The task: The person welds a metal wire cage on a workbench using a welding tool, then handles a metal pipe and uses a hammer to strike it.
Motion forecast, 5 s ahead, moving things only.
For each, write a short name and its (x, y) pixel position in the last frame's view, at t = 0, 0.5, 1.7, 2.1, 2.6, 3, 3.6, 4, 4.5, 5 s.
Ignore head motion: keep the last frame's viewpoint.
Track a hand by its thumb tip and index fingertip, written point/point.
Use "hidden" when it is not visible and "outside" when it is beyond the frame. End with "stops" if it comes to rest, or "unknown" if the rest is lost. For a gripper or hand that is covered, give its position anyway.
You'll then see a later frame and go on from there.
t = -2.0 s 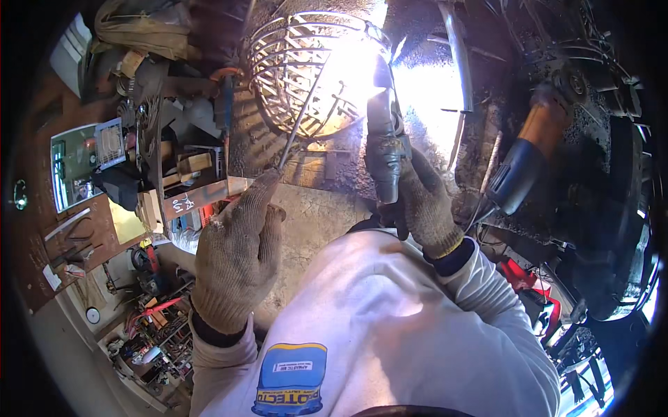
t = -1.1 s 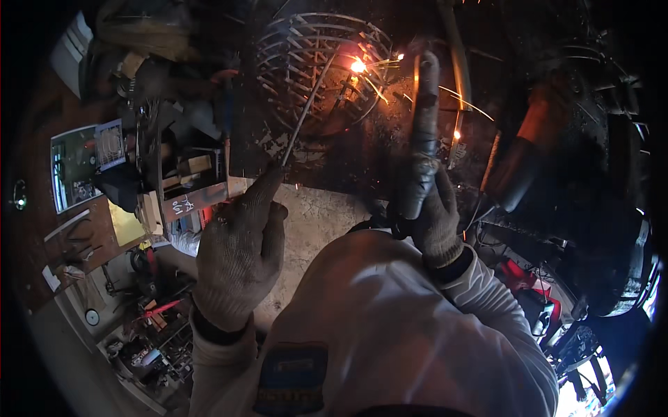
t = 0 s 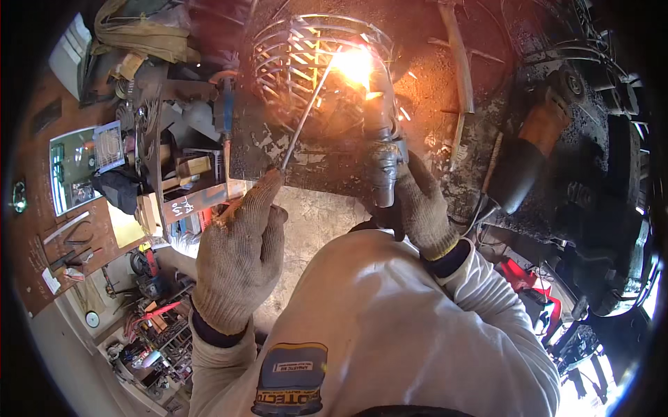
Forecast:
welding electrode holder: (383, 146) (407, 151) (375, 147) (373, 150) (394, 150) (423, 153) (437, 167) (473, 193) (505, 311) (493, 279)
long thin metal file: (307, 113) (303, 117) (307, 111) (302, 117) (301, 120) (308, 108) (308, 109) (305, 106) (292, 121) (304, 149)
left hand: (274, 216)/(273, 182) (261, 219)/(262, 214) (276, 215)/(272, 178) (271, 216)/(269, 192) (271, 215)/(273, 192) (267, 212)/(270, 187) (268, 205)/(268, 173) (258, 198)/(260, 184) (250, 180)/(249, 167) (241, 211)/(241, 197)
right hand: (390, 166)/(385, 149) (401, 189)/(402, 156) (392, 162)/(383, 154) (388, 158)/(378, 149) (398, 176)/(389, 151) (428, 171)/(408, 157) (436, 190)/(422, 171) (455, 221)/(455, 193) (483, 331)/(494, 288) (471, 299)/(478, 265)

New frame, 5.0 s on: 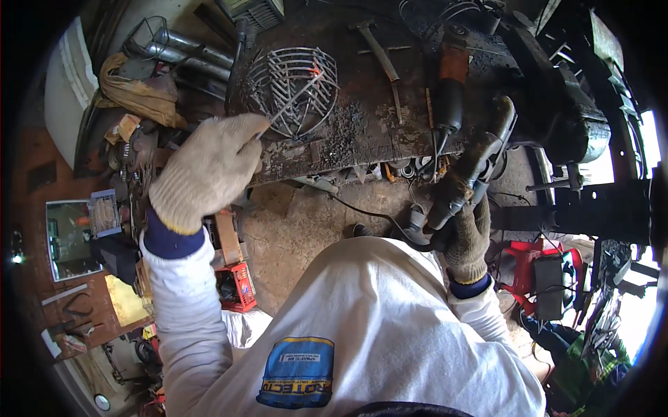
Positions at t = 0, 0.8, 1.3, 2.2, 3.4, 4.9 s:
welding electrode holder: (472, 175) (468, 133) (466, 126) (460, 129) (464, 136) (474, 138)
left hand: (249, 161)/(249, 147) (349, 20)/(341, 62) (319, 109)/(313, 103) (301, 123)/(295, 117) (358, 158)/(345, 162) (371, 156)/(342, 128)
right hand: (464, 197)/(455, 177) (471, 161)/(456, 144) (472, 151)/(456, 136) (466, 152)/(449, 140) (468, 164)/(455, 152) (474, 165)/(465, 147)

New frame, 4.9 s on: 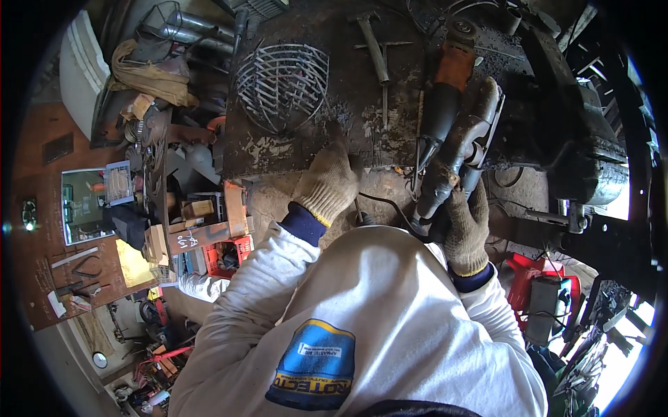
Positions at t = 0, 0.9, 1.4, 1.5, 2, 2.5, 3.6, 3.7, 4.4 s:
welding electrode holder: (461, 154) (478, 165) (456, 135) (453, 129) (256, 98) (212, 137) (213, 128) stops
long thin metal file: hidden hidden hidden (354, 107) (290, 66) (226, 108) (236, 105) stops
claw hammer: (373, 46) (373, 46) (373, 46) (373, 46) (373, 46) (378, 33) (374, 86) (354, 104) (388, 88)
left hand: (354, 158)/(329, 128) (355, 143)/(341, 120) (363, 161)/(361, 135) (340, 174)/(334, 135) (333, 199)/(309, 166) (255, 187)/(247, 172) (255, 177)/(248, 161) stops
right hand: (454, 186)/(451, 162) (465, 198)/(462, 171) (451, 164)/(443, 142) (445, 163)/(436, 140) (269, 156)/(281, 122) (379, 49)/(398, 43) (365, 105)/(372, 85) (361, 109)/(366, 86) (379, 100)/(391, 92)

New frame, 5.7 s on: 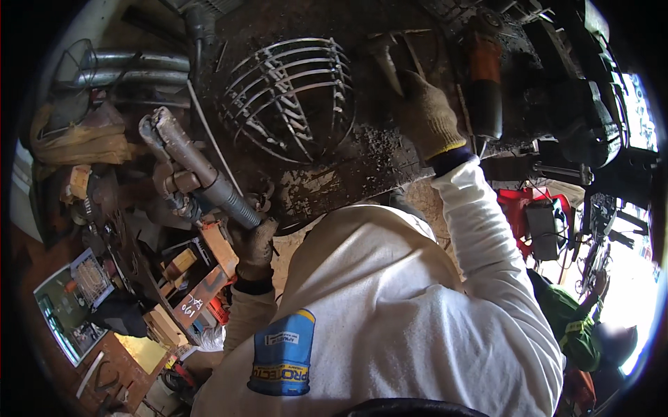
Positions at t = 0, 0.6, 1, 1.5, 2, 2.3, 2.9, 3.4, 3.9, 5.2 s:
welding electrode holder: (196, 172) (251, 152) (380, 154) (328, 163) (270, 223) (193, 225) (214, 160) (224, 156) (218, 157) (230, 141)
long thin metal file: (213, 138) (237, 52) (378, 68) (380, 89) (372, 78) (364, 92) (333, 122) (322, 131) (320, 136) (385, 121)
claw hammer: (392, 73) (392, 94) stops
left hand: (271, 219)/(255, 201) (300, 224)/(290, 202) (350, 224)/(346, 189) (372, 249)/(358, 214) (320, 275)/(304, 249) (248, 259)/(243, 234) (236, 208)/(242, 185) (246, 205)/(252, 183) (241, 209)/(244, 182) (253, 196)/(250, 173)
right hand: (391, 92)/(400, 80) (298, 240)/(294, 173) (322, 230)/(327, 195) (348, 205)/(341, 189) (410, 177)/(392, 164) (406, 198)/(393, 169) (356, 211)/(349, 171) (329, 211)/(329, 179) (330, 218)/(326, 180) (378, 206)/(385, 186)

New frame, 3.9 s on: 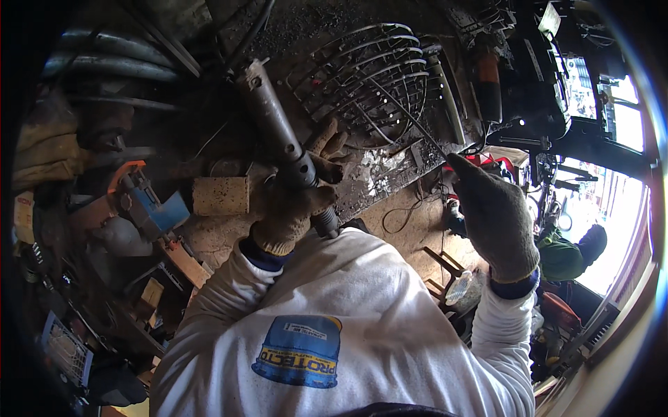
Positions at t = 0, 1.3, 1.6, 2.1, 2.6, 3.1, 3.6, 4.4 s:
welding electrode holder: (282, 136) (287, 117) (279, 114) (278, 117) (301, 124) (315, 120) (321, 119) (296, 119)
long thin metal file: (408, 118) (426, 108) (422, 33) (383, 8) stops
claw hammer: (448, 96) (448, 96) (448, 96) (439, 66) (446, 70) (482, 79) (430, 80) (459, 91)
left hand: (330, 196)/(327, 164) (326, 181)/(313, 156) (320, 183)/(311, 157) (320, 182)/(315, 156) (335, 184)/(326, 157) (327, 184)/(321, 166) (337, 181)/(334, 144) (331, 178)/(323, 149)
right hand: (461, 185)/(453, 156) (443, 177)/(442, 161) (441, 91)/(443, 79) (437, 67)/(439, 64) (448, 90)/(453, 90) (499, 122)/(492, 92) (477, 117)/(455, 72) (424, 109)/(431, 95)

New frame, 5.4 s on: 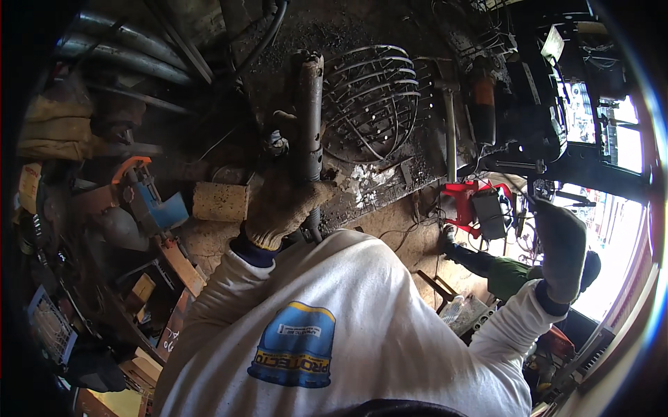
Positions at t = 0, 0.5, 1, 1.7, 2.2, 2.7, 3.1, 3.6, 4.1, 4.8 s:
long thin metal file: (511, 186) (428, 141) (416, 140) (396, 143) (393, 141) (398, 157) (392, 155) (377, 166) (378, 161) (373, 158)
right hand: (541, 222)/(540, 206) (516, 215)/(503, 196) (489, 220)/(476, 186) (452, 225)/(445, 187) (437, 224)/(433, 185) (438, 264)/(435, 222) (431, 260)/(426, 221) (404, 264)/(402, 221) (399, 257)/(399, 215) (391, 254)/(394, 216)

